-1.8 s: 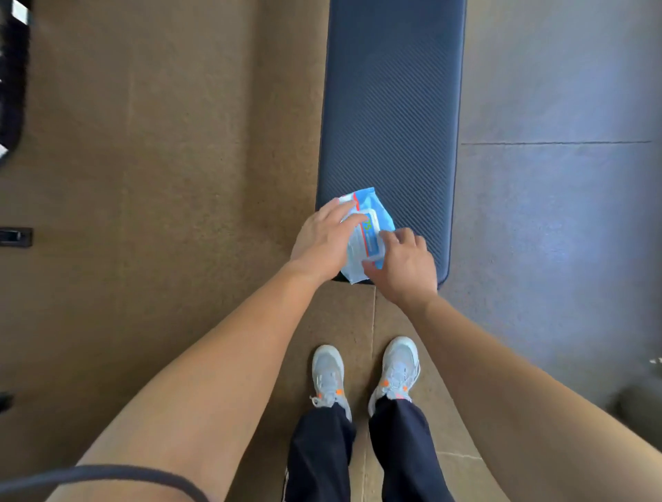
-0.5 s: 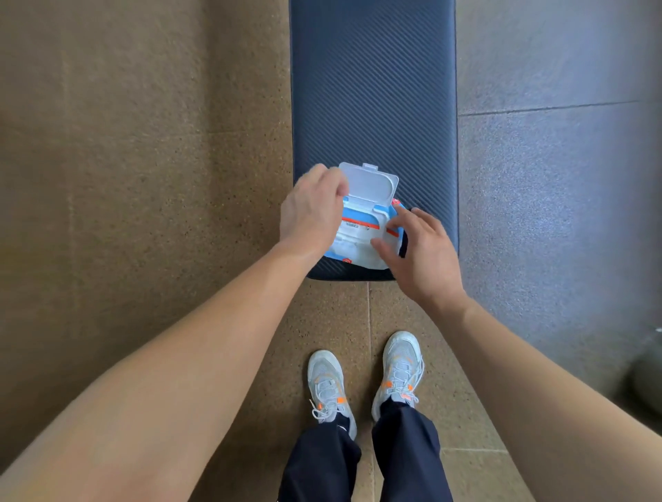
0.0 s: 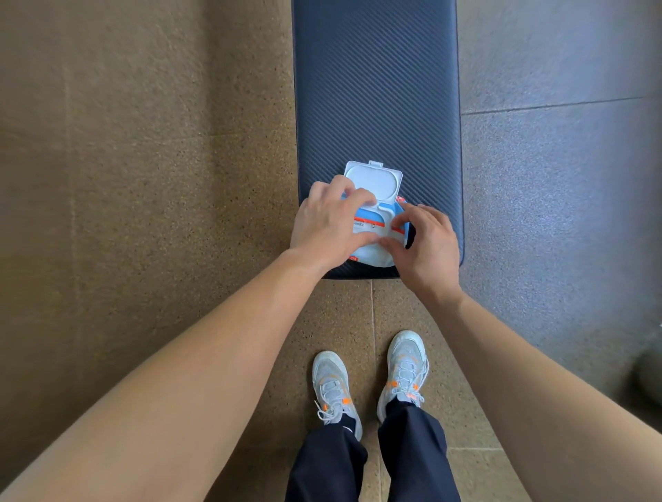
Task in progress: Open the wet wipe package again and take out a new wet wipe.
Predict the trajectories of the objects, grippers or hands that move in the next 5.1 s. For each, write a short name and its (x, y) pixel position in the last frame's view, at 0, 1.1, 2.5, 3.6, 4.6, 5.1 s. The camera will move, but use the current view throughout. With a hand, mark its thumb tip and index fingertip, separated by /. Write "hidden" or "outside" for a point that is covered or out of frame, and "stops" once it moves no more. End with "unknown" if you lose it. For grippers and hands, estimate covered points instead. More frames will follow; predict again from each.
blue and white wet wipe package: (370, 228) (368, 225) (350, 232) (358, 234) (357, 232) (363, 234)
left hand: (379, 235)/(369, 201) (354, 221)/(351, 222) (323, 221)/(320, 218) (355, 239)/(343, 222) (360, 237)/(343, 220) (361, 235)/(358, 223)
right hand: (382, 238)/(394, 222) (389, 247)/(376, 223) (370, 221)/(375, 220) (371, 227)/(373, 225) (374, 226)/(373, 227) (381, 242)/(378, 229)

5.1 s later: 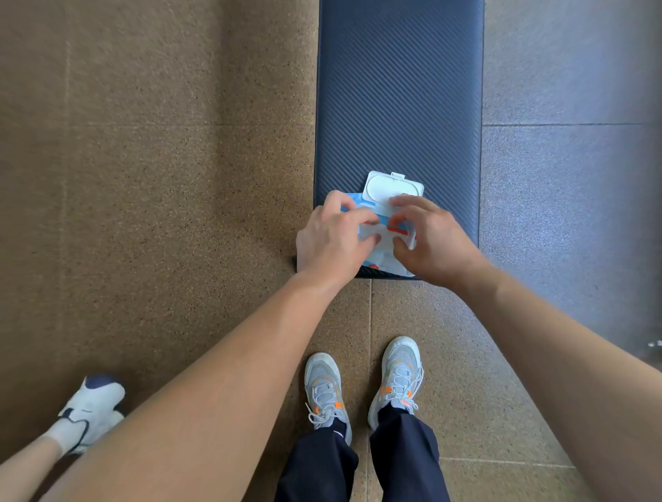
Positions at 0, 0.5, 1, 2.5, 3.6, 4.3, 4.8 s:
blue and white wet wipe package: (379, 232) (377, 232) (376, 229) (385, 207) (374, 198) (381, 203) (371, 201)
white wet wipe: hidden hidden (360, 211) (323, 140) (341, 189) (349, 192) (344, 216)
left hand: (377, 232)/(374, 220) (365, 215)/(366, 219) (357, 208)/(359, 209) (283, 117)/(286, 116) (319, 166)/(329, 159) (362, 193)/(350, 167) (344, 185)/(340, 185)
right hand: (396, 241)/(393, 228) (386, 241)/(389, 230) (384, 241)/(382, 227) (443, 198)/(435, 198) (381, 217)/(378, 190) (394, 226)/(392, 192) (390, 233)/(372, 211)

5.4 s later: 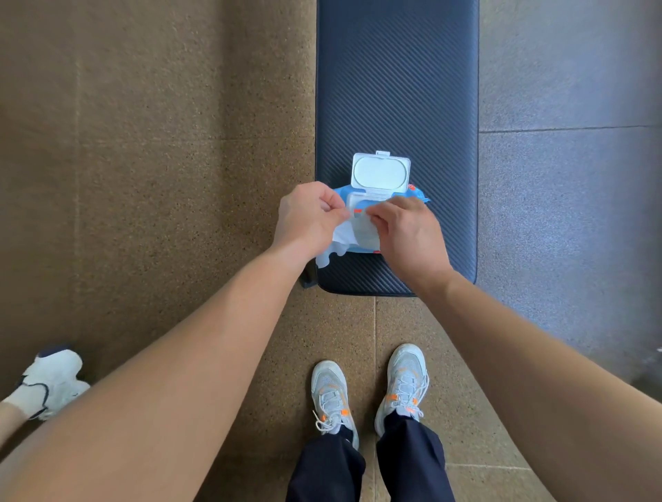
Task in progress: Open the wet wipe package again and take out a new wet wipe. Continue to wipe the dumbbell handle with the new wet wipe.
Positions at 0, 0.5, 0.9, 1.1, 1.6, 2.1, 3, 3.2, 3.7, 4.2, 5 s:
white wet wipe: (335, 242) (343, 237) (339, 242) (329, 251) (355, 246) (345, 257) (330, 254) (329, 253) (305, 258) outside hidden
left hand: (347, 205)/(341, 207) (352, 204)/(348, 204) (350, 213)/(342, 202) (328, 219)/(328, 210) (358, 215)/(353, 203) (349, 227)/(365, 213) (327, 225)/(338, 216) (329, 227)/(328, 217) (290, 246)/(298, 219) outside unknown
right hand: (381, 218)/(373, 217) (372, 243)/(376, 217) (373, 267)/(371, 220) (374, 271)/(372, 224) (377, 258)/(377, 223) (395, 214)/(398, 220) (389, 248)/(395, 218) (376, 269)/(380, 230) (316, 273)/(301, 227) outside unknown

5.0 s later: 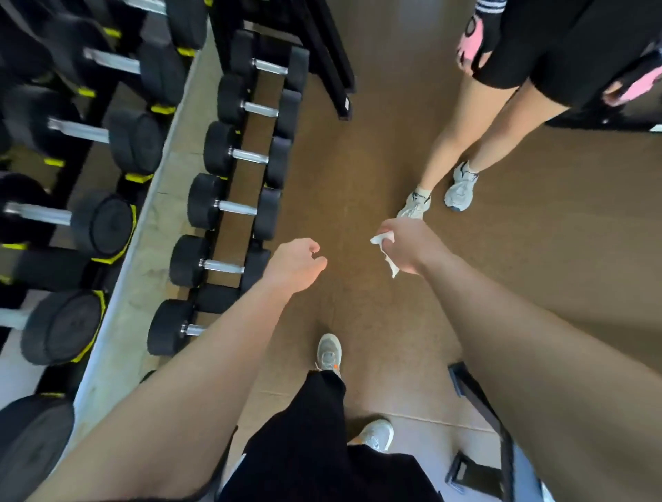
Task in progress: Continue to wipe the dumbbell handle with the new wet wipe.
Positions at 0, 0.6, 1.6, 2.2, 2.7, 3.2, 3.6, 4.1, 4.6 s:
white wet wipe: (386, 248) (322, 53) (268, 38) (262, 63) (269, 64) (272, 63) (266, 60) stops
left hand: (322, 256)/(317, 245) (277, 94)/(269, 92) (269, 48)/(261, 50) (265, 63)/(261, 66) (268, 67)/(264, 65) (269, 66)/(268, 66) (264, 61)/(261, 62) stops
right hand: (392, 236)/(378, 236) (328, 44)/(322, 45) (270, 34)/(267, 34) (264, 60)/(261, 60) (267, 60)/(265, 61) (269, 50)/(265, 56) (269, 53)/(268, 57) stops

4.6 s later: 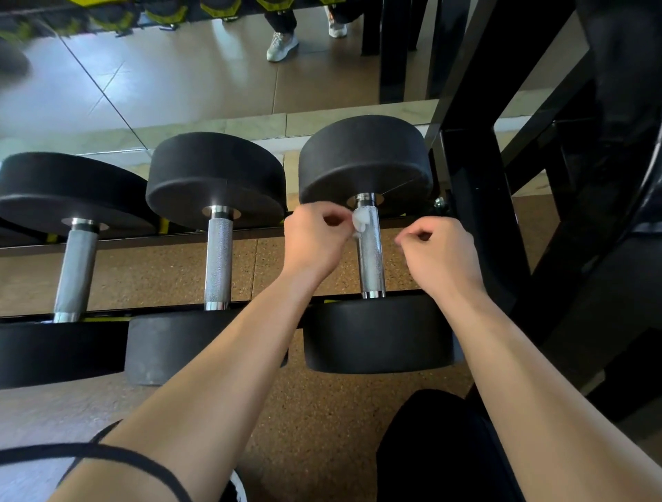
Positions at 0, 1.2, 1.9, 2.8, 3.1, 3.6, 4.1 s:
white wet wipe: (360, 219) (377, 271) (369, 237) (364, 214) (365, 274) (365, 254) (384, 256)
left hand: (355, 219)/(359, 217) (370, 272)/(370, 267) (362, 236)/(364, 225) (343, 233)/(348, 224) (348, 239)/(354, 227) (352, 241)/(357, 231) (359, 235)/(366, 215)
right hand: (408, 232)/(394, 233) (411, 232)/(396, 235) (369, 234)/(366, 226) (371, 212)/(371, 212) (368, 279)/(371, 276) (366, 256)/(368, 252) (384, 259)/(384, 253)

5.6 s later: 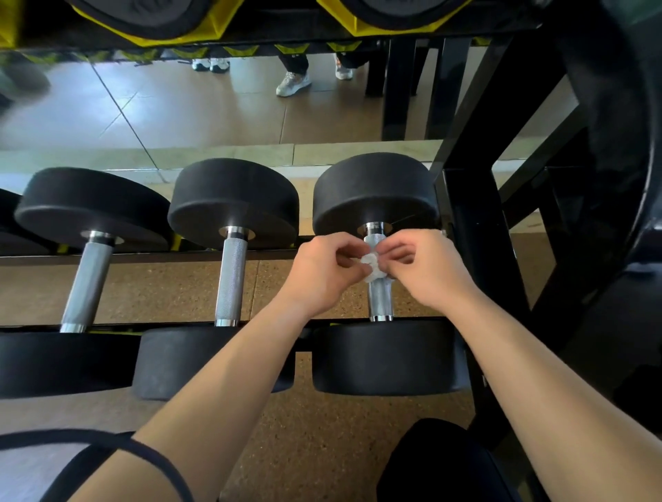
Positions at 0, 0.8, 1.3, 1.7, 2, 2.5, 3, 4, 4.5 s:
white wet wipe: (372, 265) (372, 263) (368, 277) (373, 267) (374, 296) (384, 272) (385, 302) (212, 256) (229, 253)
left hand: (369, 267)/(368, 248) (375, 264)/(367, 258) (363, 277)/(362, 279) (368, 272)/(366, 269) (375, 292)/(369, 288) (382, 269)/(380, 265) (385, 294)/(385, 286) (202, 254)/(203, 248) (223, 243)/(223, 241)
right hand: (379, 263)/(373, 248) (411, 260)/(398, 255) (408, 259)/(396, 261) (408, 262)/(395, 266) (410, 261)/(396, 268) (393, 268)/(388, 263) (409, 253)/(404, 254) (230, 282)/(232, 276) (243, 287)/(238, 282)

